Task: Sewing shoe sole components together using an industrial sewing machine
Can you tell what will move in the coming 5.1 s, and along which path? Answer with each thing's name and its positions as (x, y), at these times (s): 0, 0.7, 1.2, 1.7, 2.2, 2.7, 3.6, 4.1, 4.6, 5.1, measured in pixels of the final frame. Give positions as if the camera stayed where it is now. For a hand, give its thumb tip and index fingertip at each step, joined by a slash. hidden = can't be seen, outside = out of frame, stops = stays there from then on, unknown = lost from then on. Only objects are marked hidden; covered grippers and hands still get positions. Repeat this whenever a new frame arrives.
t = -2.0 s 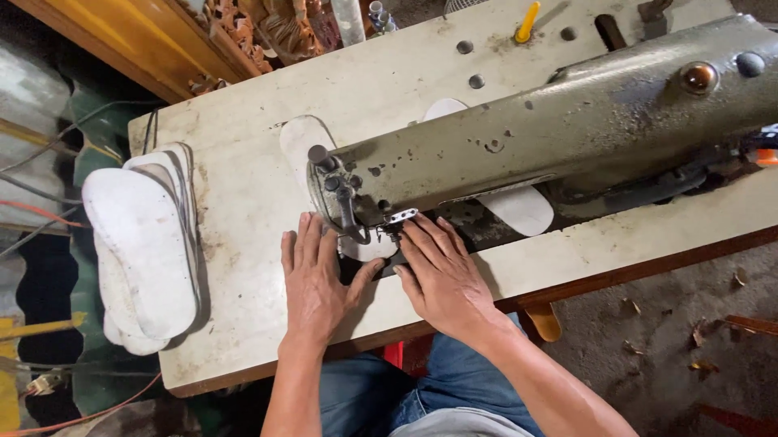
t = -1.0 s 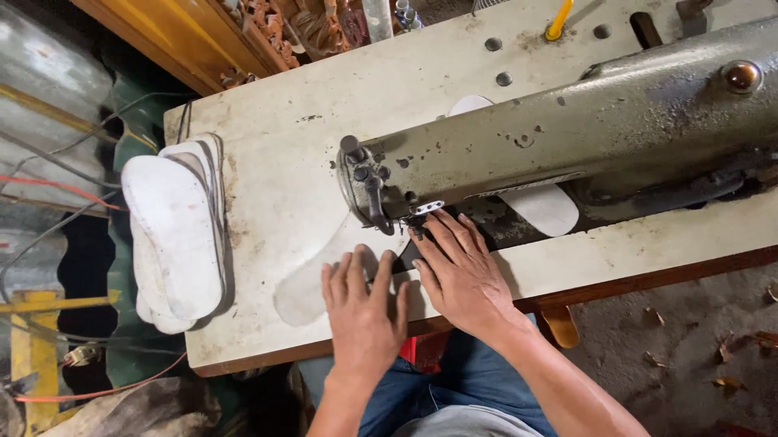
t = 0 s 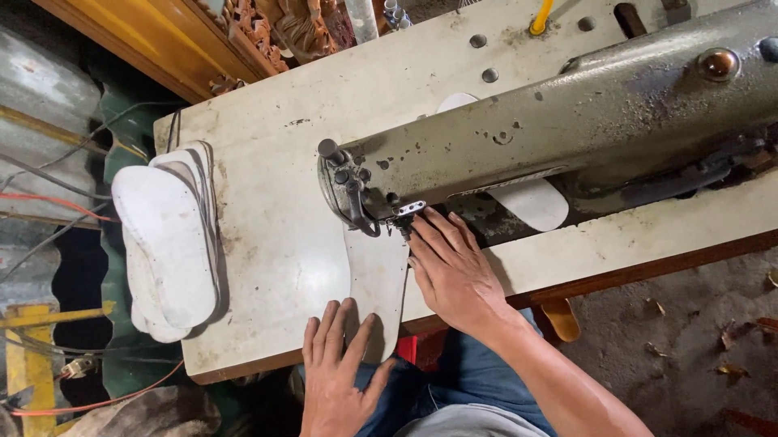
white shoe insole: (376, 269) (377, 263) (379, 253) (382, 247) (386, 244) (386, 242) (379, 228) (373, 222) (374, 213) (373, 197)
left hand: (392, 358)/(374, 316) (393, 354)/(379, 320) (405, 342)/(381, 309) (407, 332)/(382, 297) (403, 321)/(384, 283) (404, 310)/(382, 272) (395, 295)/(364, 234) (399, 289)/(367, 232) (389, 283)/(361, 251) (397, 258)/(363, 212)

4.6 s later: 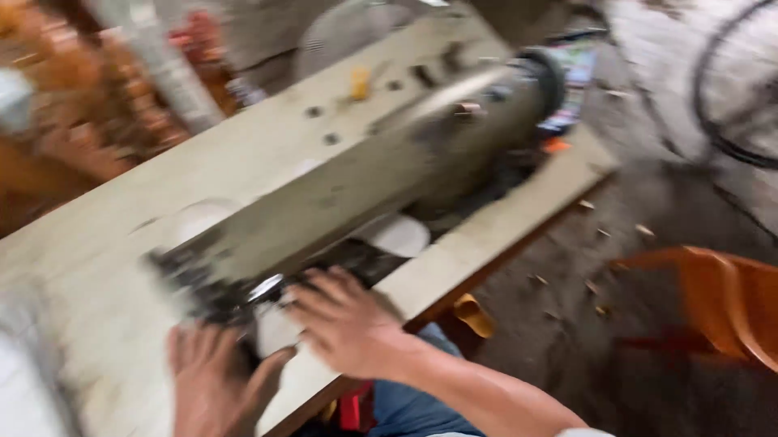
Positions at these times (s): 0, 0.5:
white shoe insole: (253, 294) (247, 278)
left hand: (290, 358)/(252, 336) (295, 328)/(247, 294)

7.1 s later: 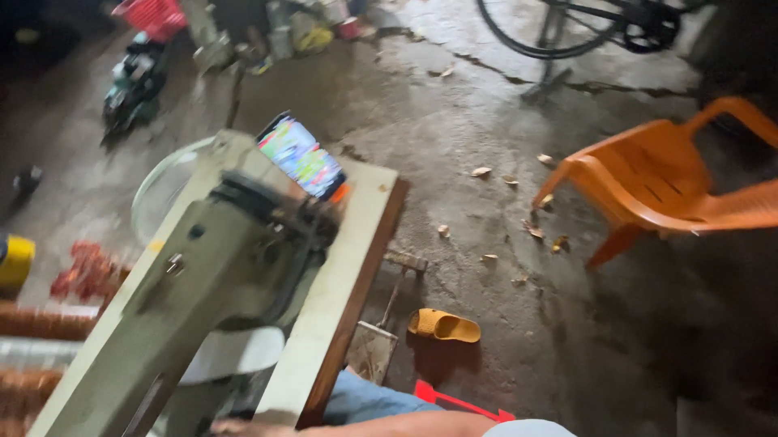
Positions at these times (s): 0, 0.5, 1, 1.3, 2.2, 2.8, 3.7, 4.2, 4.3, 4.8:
right hand: outside/(209, 429) outside outside outside outside outside outside outside outside outside

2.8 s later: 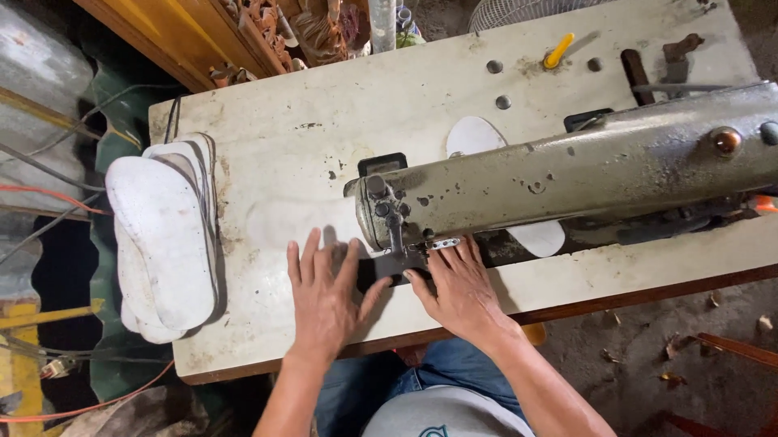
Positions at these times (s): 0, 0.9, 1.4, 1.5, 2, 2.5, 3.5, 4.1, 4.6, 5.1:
white shoe insole: (322, 223) (369, 285) (383, 293) (383, 293) (386, 294) (383, 294) (390, 282) (390, 274) (385, 257) (378, 235)
left hand: (391, 279)/(358, 241) (400, 338)/(366, 299) (409, 387)/(387, 322) (410, 390)/(388, 322) (410, 393)/(387, 322) (411, 393)/(384, 322) (413, 380)/(391, 318) (409, 360)/(385, 303) (407, 340)/(379, 285) (405, 318)/(375, 270)
right hand: (413, 275)/(426, 257) (414, 275)/(431, 262) (422, 272)/(430, 264) (423, 273)/(428, 261) (449, 323)/(442, 289) outside (777, 148)/outside unknown

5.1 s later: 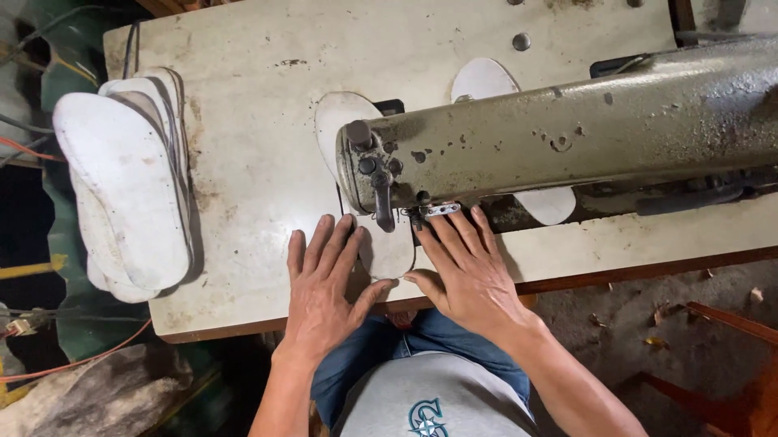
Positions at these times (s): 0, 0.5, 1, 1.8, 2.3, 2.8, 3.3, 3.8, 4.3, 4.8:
white shoe insole: (368, 192) (364, 166) (363, 139) (318, 148) (306, 217) (385, 257) (391, 252) (388, 248) (389, 241) (384, 237)
left hand: (395, 283)/(364, 230) (388, 263)/(361, 217) (378, 245)/(363, 182) (391, 237)/(354, 211) (385, 258)/(355, 216) (425, 311)/(407, 277) (440, 351)/(400, 269) (436, 343)/(398, 264) (433, 335)/(396, 257) (420, 316)/(389, 248)
right hand: (410, 274)/(418, 229) (406, 258)/(416, 227) (404, 249)/(418, 225) (416, 234)/(426, 222) (413, 228)/(424, 214) (411, 228)/(427, 223) stops

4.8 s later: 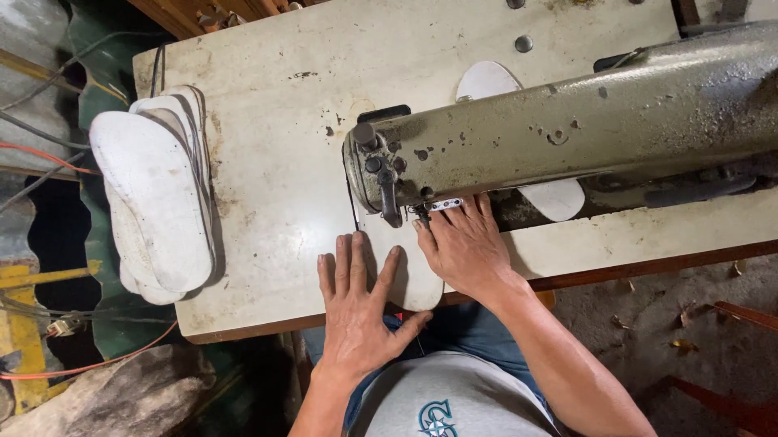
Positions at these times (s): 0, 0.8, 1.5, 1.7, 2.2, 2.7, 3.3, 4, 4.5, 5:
white shoe insole: (393, 235) (394, 218) (393, 185) (391, 178) (388, 160) (363, 155) (323, 202) (371, 252) (390, 245) (389, 237)
left hand: (429, 311)/(397, 246) (419, 291)/(373, 223) (411, 268)/(364, 213) (411, 262)/(364, 225) (402, 253)/(364, 224) (403, 247)/(369, 199) (415, 271)/(380, 228) (406, 294)/(369, 244) (437, 318)/(409, 260) (431, 318)/(398, 248)

